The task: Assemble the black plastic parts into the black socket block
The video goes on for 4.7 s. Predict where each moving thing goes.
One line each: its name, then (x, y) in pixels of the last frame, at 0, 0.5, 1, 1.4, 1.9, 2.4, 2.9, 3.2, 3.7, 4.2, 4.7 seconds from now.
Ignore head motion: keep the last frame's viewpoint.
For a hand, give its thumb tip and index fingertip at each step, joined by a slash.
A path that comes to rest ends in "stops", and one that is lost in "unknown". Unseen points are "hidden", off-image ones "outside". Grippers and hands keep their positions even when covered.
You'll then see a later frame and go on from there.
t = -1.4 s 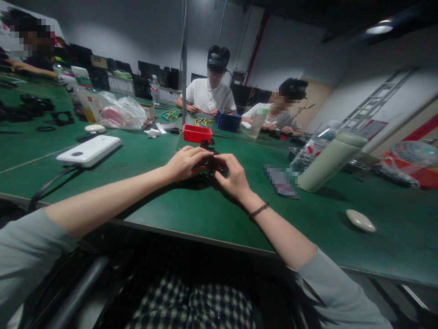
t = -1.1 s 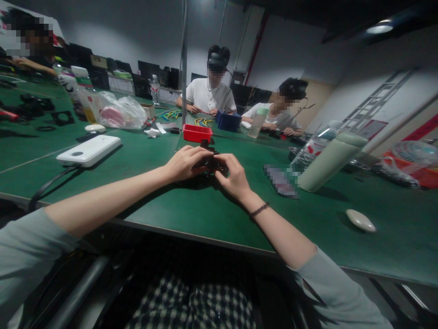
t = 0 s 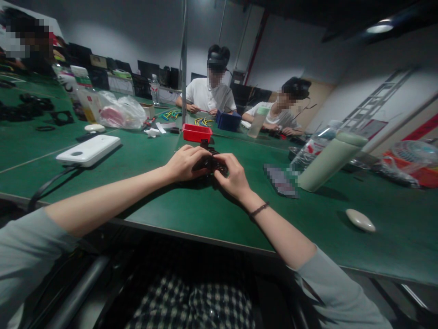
right hand: (217, 170)/(211, 159) (217, 170)/(213, 160) (217, 171)/(213, 160) (217, 171)/(212, 160) (217, 168)/(211, 157) (216, 167)/(211, 155) (218, 167)/(214, 154) (227, 165)/(219, 155) (219, 173)/(220, 173) stops

